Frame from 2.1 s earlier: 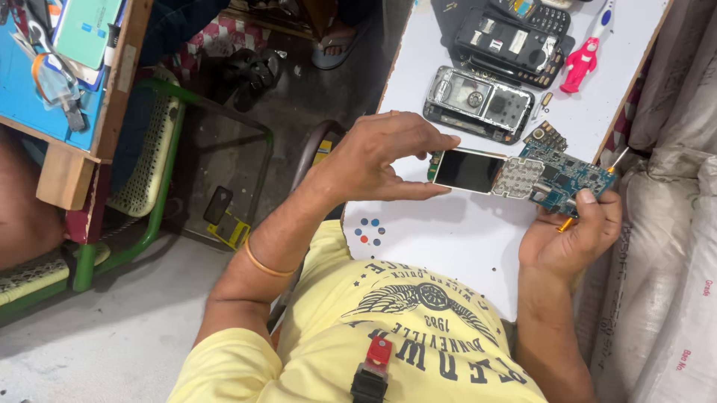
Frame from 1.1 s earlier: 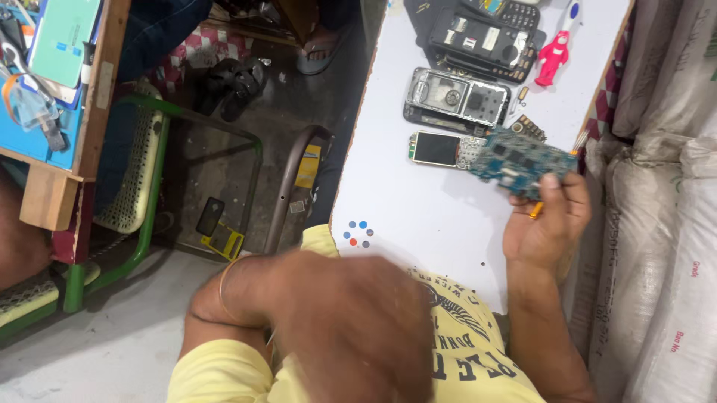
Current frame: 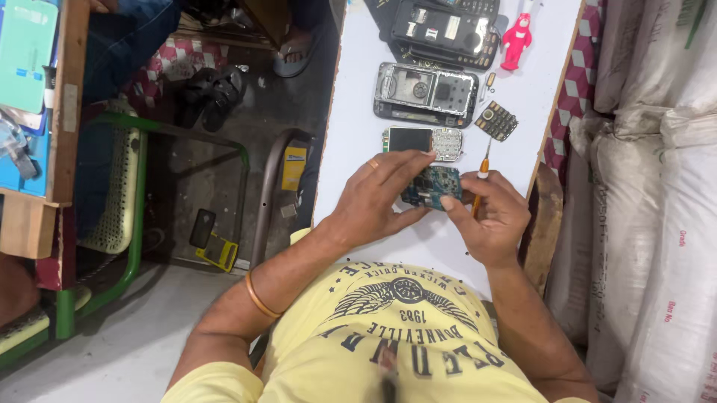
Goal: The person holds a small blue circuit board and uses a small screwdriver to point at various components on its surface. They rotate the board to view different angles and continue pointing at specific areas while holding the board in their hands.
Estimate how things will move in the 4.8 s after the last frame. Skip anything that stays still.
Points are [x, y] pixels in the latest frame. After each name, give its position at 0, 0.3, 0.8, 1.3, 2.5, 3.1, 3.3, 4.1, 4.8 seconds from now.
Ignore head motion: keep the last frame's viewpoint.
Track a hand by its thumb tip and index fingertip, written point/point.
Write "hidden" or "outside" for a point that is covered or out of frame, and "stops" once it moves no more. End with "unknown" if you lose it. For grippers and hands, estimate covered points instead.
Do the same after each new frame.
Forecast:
blue circuit board: [432, 187] [425, 184] [422, 184] [423, 193] [414, 203] [408, 195] [409, 197] [411, 196] [420, 207]
left hand: [428, 212]/[432, 152] [425, 211]/[418, 154] [420, 212]/[418, 153] [419, 224]/[425, 159] [406, 243]/[424, 185] [381, 179]/[434, 212] [382, 178]/[429, 215] [386, 183]/[431, 217] [399, 193]/[425, 232]
right hand: [448, 200]/[461, 181] [440, 203]/[460, 180] [441, 201]/[457, 183] [426, 216]/[455, 176] [422, 227]/[448, 172] [443, 197]/[450, 174] stops

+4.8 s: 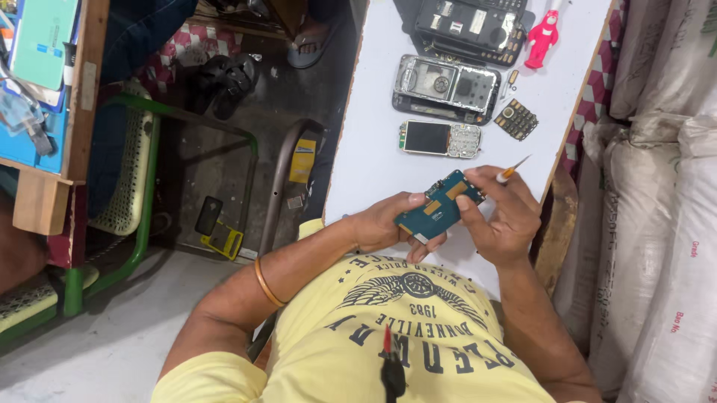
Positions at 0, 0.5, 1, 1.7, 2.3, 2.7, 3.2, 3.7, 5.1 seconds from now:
blue circuit board: [439, 206] [438, 170] [447, 167] [446, 169] [449, 166] [458, 168] [447, 160] [450, 185] [457, 193]
small orange screwdriver: [503, 177] [519, 171] [502, 168] [512, 164] [518, 170] [523, 164] [517, 161] [504, 183] [519, 176]
left hand: [419, 191]/[442, 231] [437, 210]/[440, 143] [441, 203]/[436, 136] [419, 172]/[419, 149] [422, 166]/[422, 132] [420, 171]/[427, 141] [409, 155]/[412, 122] [435, 217]/[431, 149] [427, 207]/[425, 198]
right hand: [461, 195]/[474, 172] [485, 188]/[488, 174] [473, 192]/[474, 186] [479, 187]/[486, 175] [478, 193]/[491, 177] [500, 178]/[506, 159] [476, 191]/[493, 159] [462, 216]/[482, 182] [489, 192]/[498, 180]

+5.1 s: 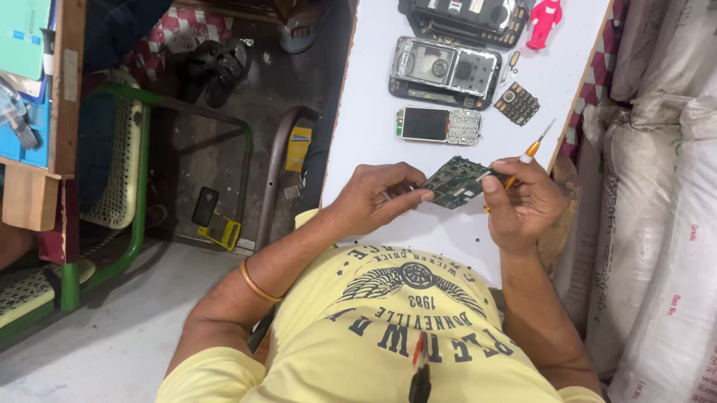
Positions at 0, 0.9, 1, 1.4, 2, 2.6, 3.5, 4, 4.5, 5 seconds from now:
blue circuit board: [457, 182] [456, 188] [455, 189] [456, 190] [448, 198] [448, 189] [457, 188] [454, 193] stops
small orange screwdriver: [521, 163] [517, 161] [515, 161] [510, 161] [498, 179] [493, 163] [498, 167] [495, 167] [491, 160] [492, 158]
left hand: [426, 197]/[424, 188] [427, 202]/[424, 198] [427, 203]/[425, 199] [429, 205]/[429, 192] [428, 192]/[439, 171] [428, 185]/[437, 158] [429, 188]/[443, 170] [430, 192]/[452, 171] [442, 198]/[454, 166] [449, 211]/[471, 164]
right hand: [489, 180]/[499, 168] [487, 184]/[492, 168] [483, 186]/[489, 169] [470, 183]/[482, 171] [457, 195]/[468, 182] [458, 190]/[468, 173] [460, 189]/[472, 177] [460, 193]/[470, 177] [460, 189]/[466, 175] [460, 188]/[468, 172]

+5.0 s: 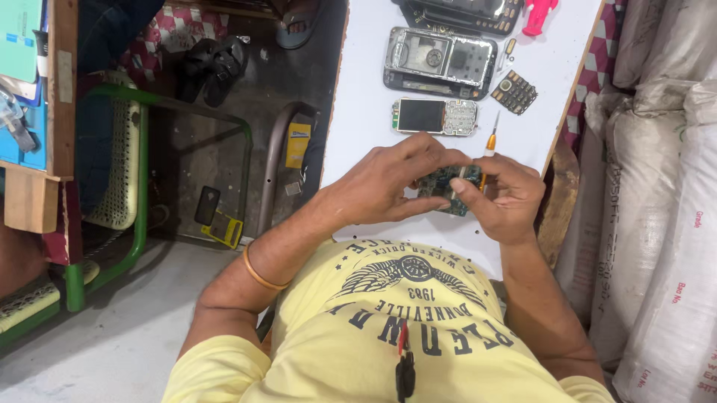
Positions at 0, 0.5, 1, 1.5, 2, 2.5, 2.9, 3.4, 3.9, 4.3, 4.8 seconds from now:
blue circuit board: [447, 186] [446, 185] [467, 164] [422, 165] [426, 173] [427, 174] [425, 176] [427, 176] [426, 179] [430, 184] [430, 186]
small orange screwdriver: [490, 151] [487, 154] [525, 157] [522, 156] [522, 151] [515, 150] [514, 152] [513, 153] [508, 154] [512, 160] [506, 162]
left hand: [445, 206]/[466, 158] [450, 203]/[466, 158] [462, 216]/[455, 127] [409, 175]/[459, 160] [400, 144]/[454, 173] [403, 145]/[455, 178] [403, 145]/[454, 184] [406, 145]/[453, 182] [409, 150]/[453, 187] [415, 157]/[451, 196] [417, 159]/[447, 201]
right hand: [457, 183]/[465, 166] [458, 186]/[465, 170] [470, 178]/[496, 167] [487, 167]/[494, 159] [467, 168]/[482, 156] [467, 169]/[482, 158] [467, 173]/[482, 164] [468, 172]/[482, 164] [467, 175]/[481, 168] [469, 176]/[486, 175] [469, 177]/[482, 176]

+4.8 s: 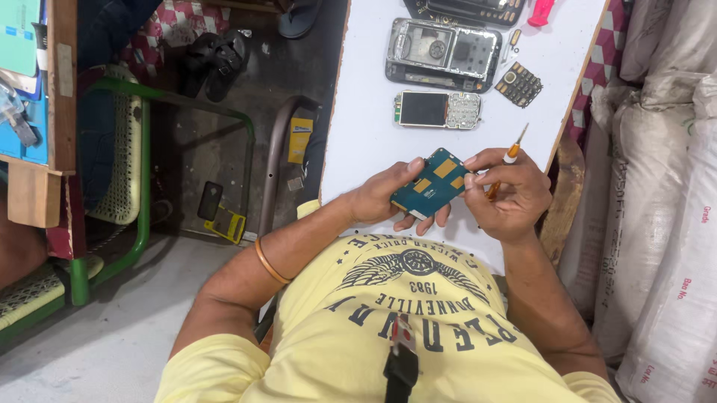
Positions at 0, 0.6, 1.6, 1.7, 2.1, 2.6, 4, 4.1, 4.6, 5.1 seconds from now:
blue circuit board: [431, 184] [435, 187] [434, 153] [434, 151] [433, 154] [432, 155] [433, 165] [432, 164] [437, 158] [442, 152]
small orange screwdriver: [509, 159] [502, 164] [505, 144] [504, 146] [504, 153] [507, 148] [498, 146] stops
left hand: [418, 156]/[449, 199] [423, 163]/[447, 208] [445, 182]/[435, 118] [443, 181]/[433, 117] [442, 183]/[433, 116] [441, 185]/[434, 118] [436, 192]/[442, 128] [437, 192]/[442, 126] [431, 175]/[428, 153] [399, 153]/[409, 146]
right hand: [471, 174]/[484, 174] [467, 180]/[478, 179] [465, 171]/[478, 152] [463, 172]/[478, 152] [462, 172]/[475, 157] [457, 173]/[475, 149] [458, 170]/[470, 143] [453, 173]/[468, 141] [465, 166]/[470, 147] [479, 160]/[482, 145]

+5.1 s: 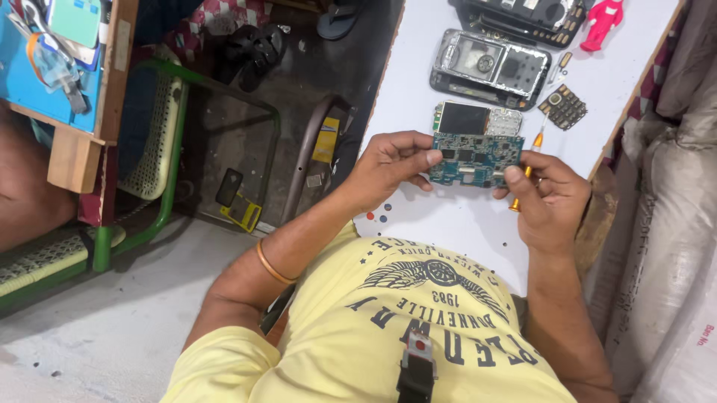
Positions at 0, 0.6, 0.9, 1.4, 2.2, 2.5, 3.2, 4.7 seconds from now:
blue circuit board: [476, 160] [474, 159] [478, 159] [473, 153] [464, 159] stops
small orange screwdriver: [531, 160] [530, 162] [533, 163] [543, 160] [550, 162] [556, 166] [549, 164] [544, 153]
left hand: [433, 157]/[443, 151] [431, 155]/[442, 152] [431, 154]/[443, 150] [430, 151]/[441, 118] [448, 191]/[447, 125] [448, 194]/[446, 127] [443, 190]/[442, 125] [439, 188]/[442, 128]
right hand: [513, 173]/[517, 158] [510, 173]/[515, 157] [512, 172]/[518, 159] [508, 178]/[523, 153] [500, 193]/[522, 165] [500, 186]/[525, 167] [496, 182]/[517, 162] [500, 184]/[523, 143]

